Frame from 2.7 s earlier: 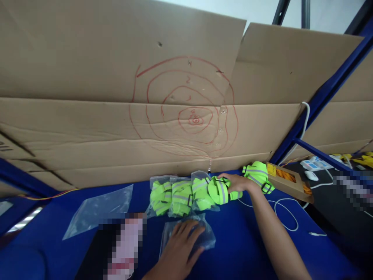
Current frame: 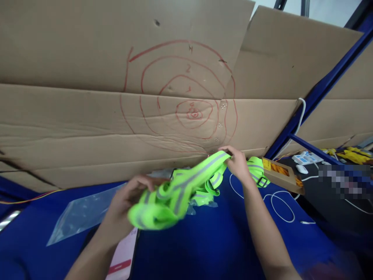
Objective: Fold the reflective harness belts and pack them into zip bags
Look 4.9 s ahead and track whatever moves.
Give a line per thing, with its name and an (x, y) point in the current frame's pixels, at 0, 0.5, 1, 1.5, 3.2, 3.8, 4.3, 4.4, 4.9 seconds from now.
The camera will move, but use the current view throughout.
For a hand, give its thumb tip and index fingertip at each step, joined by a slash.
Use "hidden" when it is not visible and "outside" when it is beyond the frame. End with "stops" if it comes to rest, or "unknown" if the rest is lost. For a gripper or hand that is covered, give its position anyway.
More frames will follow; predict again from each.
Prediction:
neon green reflective harness belt: (178, 193) (208, 189) (201, 216) (202, 224) (167, 172) (183, 191) (185, 202) stops
left hand: (160, 201)/(155, 190) (188, 204)/(191, 191) (162, 185)/(170, 173) (177, 203)/(185, 181) unknown
right hand: (223, 157)/(217, 151) (216, 153)/(204, 158) (229, 185)/(217, 174) (198, 193)/(177, 174) (301, 147)/(298, 149) (249, 149)/(249, 140) (202, 187)/(176, 180) (200, 188)/(175, 180) (204, 187)/(179, 177)

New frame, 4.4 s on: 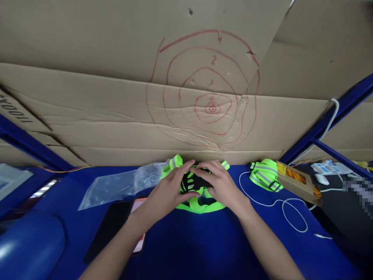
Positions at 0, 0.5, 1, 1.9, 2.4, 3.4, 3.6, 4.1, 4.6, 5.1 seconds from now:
neon green reflective harness belt: (197, 191) (198, 191) (195, 191) (198, 198) (198, 201) (201, 209) (206, 212) (197, 215) (199, 206) (193, 210)
left hand: (197, 193)/(194, 161) (196, 191)/(193, 161) (199, 196)/(196, 160) (192, 196)/(189, 202) (203, 201)/(182, 157) (209, 197)/(214, 194) (195, 201)/(221, 201) (202, 197)/(205, 188) (204, 195)/(214, 191) (199, 189)/(198, 180)
right hand: (211, 181)/(189, 170) (215, 181)/(192, 168) (205, 183)/(187, 168) (208, 203)/(195, 164) (204, 179)/(200, 169) (206, 174)/(204, 160) (215, 186)/(210, 173) (218, 230)/(198, 179) (199, 185)/(194, 172) (218, 196)/(197, 173)

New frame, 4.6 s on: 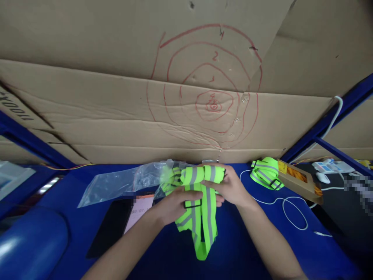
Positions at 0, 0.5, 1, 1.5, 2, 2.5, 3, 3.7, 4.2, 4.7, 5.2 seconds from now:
neon green reflective harness belt: (200, 204) (193, 208) (200, 198) (195, 202) (188, 195) (202, 189) (197, 195) (189, 178) (207, 168) (225, 179) (231, 210)
clear plastic zip bag: (153, 175) (153, 175) (153, 175) (153, 175) (153, 175) (153, 175) (153, 175) (153, 175) (143, 174) (162, 172) (201, 202)
left hand: (205, 193)/(215, 189) (199, 187)/(199, 178) (197, 197)/(198, 170) (191, 183)/(193, 161) (191, 192)/(187, 165) (178, 183)/(199, 162) (183, 176)/(196, 174) (192, 184)/(183, 157) (173, 163)/(178, 158) (161, 158)/(158, 153) (196, 218)/(205, 224)
right hand: (200, 183)/(195, 170) (219, 194)/(197, 171) (200, 188)/(193, 169) (207, 207)/(187, 192) (185, 216)/(176, 188) (198, 192)/(191, 171) (202, 188)/(187, 179) (188, 186)/(188, 161) (205, 169)/(207, 158) (224, 178)/(228, 170) (235, 204)/(221, 187)

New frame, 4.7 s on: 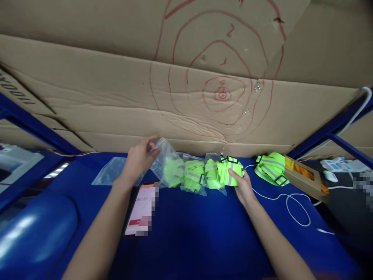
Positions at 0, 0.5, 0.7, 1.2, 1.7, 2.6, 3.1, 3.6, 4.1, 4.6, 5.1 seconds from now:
neon green reflective harness belt: (230, 173) (236, 204) (225, 185) (229, 174) (224, 183) (222, 194) (221, 191) (220, 191) (221, 193) (215, 196) (212, 195)
clear plastic zip bag: (166, 163) (207, 195) (200, 166) (196, 173) (192, 173) (194, 180) (194, 177) (192, 176) (193, 181) (190, 183) (197, 191)
left hand: (165, 149)/(162, 144) (201, 210)/(210, 216) (210, 189)/(216, 179) (206, 196)/(208, 162) (209, 197)/(210, 163) (213, 209)/(219, 177) (212, 198)/(218, 176) (211, 197)/(216, 174) (214, 205)/(220, 175) (202, 189)/(212, 179) (211, 209)/(209, 190)
right hand: (229, 172)/(233, 164) (241, 199)/(226, 181) (228, 181)/(221, 175) (230, 170)/(230, 165) (221, 180)/(220, 172) (220, 182)/(222, 178) (225, 176)/(223, 180) (216, 191)/(221, 173) (217, 196)/(221, 176) (214, 201)/(205, 202) (214, 198)/(213, 192)

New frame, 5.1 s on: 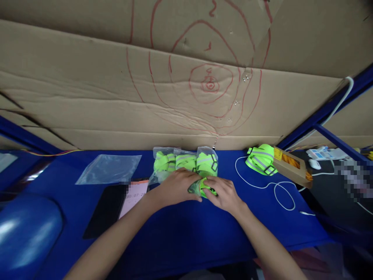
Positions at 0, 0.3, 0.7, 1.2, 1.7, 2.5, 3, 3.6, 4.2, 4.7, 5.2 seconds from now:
neon green reflective harness belt: (203, 188) (201, 190) (201, 188) (202, 190) (200, 188) (198, 194) (196, 180) (193, 180) (194, 183) (193, 185) (193, 187)
clear plastic zip bag: (186, 185) (188, 186) (187, 185) (188, 187) (188, 188) (188, 195) (185, 180) (185, 180) (187, 182) (188, 182) (192, 187)
left hand: (202, 201)/(200, 183) (204, 200)/(198, 186) (205, 198)/(197, 184) (202, 201)/(197, 184) (204, 195)/(196, 180) (204, 189)/(200, 188) (198, 188)/(204, 163) (193, 185)/(200, 171) (203, 188)/(200, 177) (197, 186)/(204, 178) (206, 186)/(208, 178)
right hand: (204, 191)/(203, 185) (202, 194)/(199, 187) (205, 188)/(199, 184) (201, 187)/(196, 186) (204, 194)/(198, 178) (206, 193)/(201, 186) (198, 185)/(191, 177) (203, 184)/(191, 180) (203, 183)/(193, 181) (199, 182)/(196, 188) (202, 202)/(191, 180)

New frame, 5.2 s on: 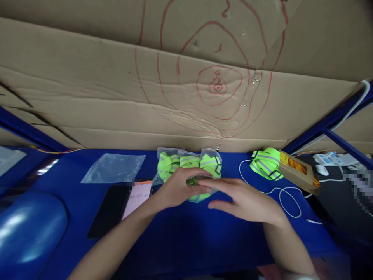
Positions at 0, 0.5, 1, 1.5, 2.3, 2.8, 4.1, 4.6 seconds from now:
neon green reflective harness belt: (198, 191) (199, 192) (198, 196) (200, 184) (198, 195) (203, 200) stops
clear plastic zip bag: (197, 191) (199, 191) (199, 194) (200, 183) (199, 193) (205, 197) (200, 195) (201, 196)
left hand: (211, 190)/(213, 182) (200, 189)/(204, 177) (192, 186)/(188, 186) (186, 177)/(185, 176) (200, 183)/(203, 177) (202, 201)/(202, 189) (203, 183)/(204, 183) (203, 186)/(205, 184)
right hand: (207, 208)/(196, 184) (217, 189)/(211, 181) (216, 190)/(216, 189) (220, 177)/(221, 174) (212, 181)/(214, 179) (215, 183)/(215, 189) (217, 184)/(216, 183) (215, 186)/(213, 185)

